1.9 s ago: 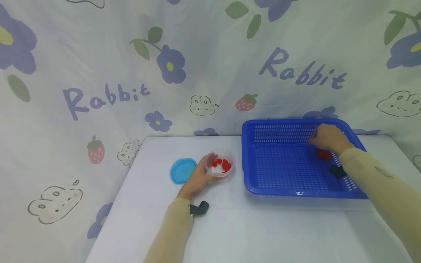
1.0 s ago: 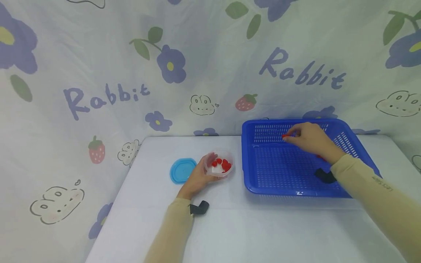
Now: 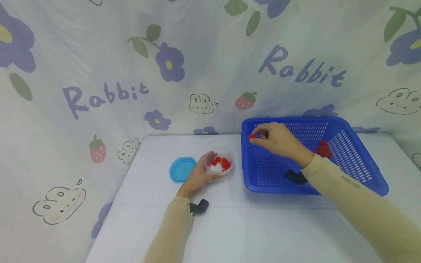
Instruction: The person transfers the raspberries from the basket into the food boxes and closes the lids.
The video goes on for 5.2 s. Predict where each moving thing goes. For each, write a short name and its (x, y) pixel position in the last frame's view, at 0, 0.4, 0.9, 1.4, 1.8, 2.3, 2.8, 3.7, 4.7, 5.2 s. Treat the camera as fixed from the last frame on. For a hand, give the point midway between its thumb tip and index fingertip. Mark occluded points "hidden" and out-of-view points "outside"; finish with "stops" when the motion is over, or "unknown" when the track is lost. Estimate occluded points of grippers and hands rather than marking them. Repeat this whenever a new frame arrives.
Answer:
red raspberry: (251, 137) (235, 137) (219, 142) (220, 151) (221, 156) hidden hidden hidden hidden hidden
right hand: (244, 140) (228, 141) (213, 145) (214, 153) (215, 157) (215, 158) (219, 152) (263, 140) (310, 145) (315, 148)

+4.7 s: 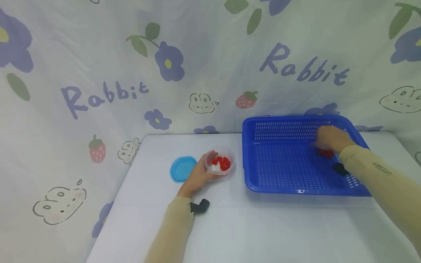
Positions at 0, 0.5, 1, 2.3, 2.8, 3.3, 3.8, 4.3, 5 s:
red raspberry: hidden hidden hidden (293, 136) (276, 145) (255, 150) (235, 152) (222, 155) hidden
right hand: (312, 145) (317, 148) (317, 149) (287, 138) (270, 147) (247, 153) (227, 155) (214, 157) (215, 162)

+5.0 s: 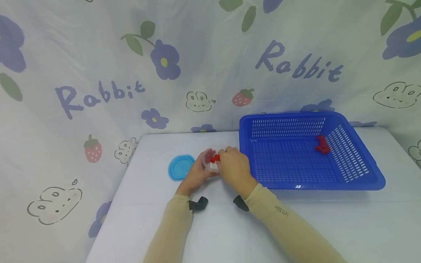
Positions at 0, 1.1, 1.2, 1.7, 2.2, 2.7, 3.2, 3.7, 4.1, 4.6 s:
right hand: (213, 160) (221, 152) (224, 151) (240, 145) (261, 131) (284, 122) (301, 129) (310, 132) (312, 137) (314, 139)

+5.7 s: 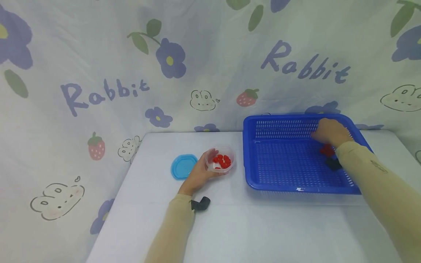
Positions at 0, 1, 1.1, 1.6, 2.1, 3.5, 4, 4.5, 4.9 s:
red raspberry: hidden (284, 134) (282, 134) (266, 144) (242, 151) hidden hidden hidden hidden
right hand: (312, 136) (279, 137) (276, 138) (259, 147) (236, 155) (213, 155) (211, 154) (223, 148) (242, 142)

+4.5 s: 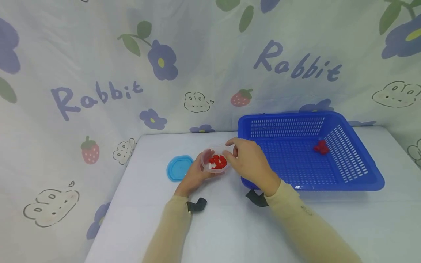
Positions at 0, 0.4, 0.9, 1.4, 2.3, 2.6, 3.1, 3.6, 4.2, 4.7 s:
right hand: (218, 150) (237, 143) (265, 134) (288, 130) (309, 142) (311, 145) (311, 151) (311, 151) (309, 142) (297, 140)

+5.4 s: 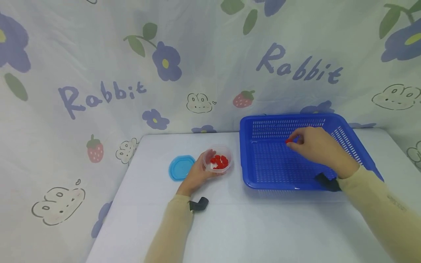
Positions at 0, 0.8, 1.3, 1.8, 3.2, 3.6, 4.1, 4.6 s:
red raspberry: (289, 142) (255, 156) (233, 159) (222, 157) hidden hidden hidden hidden
right hand: (282, 145) (248, 160) (225, 161) (213, 158) (211, 158) (222, 152) (241, 146) (268, 135)

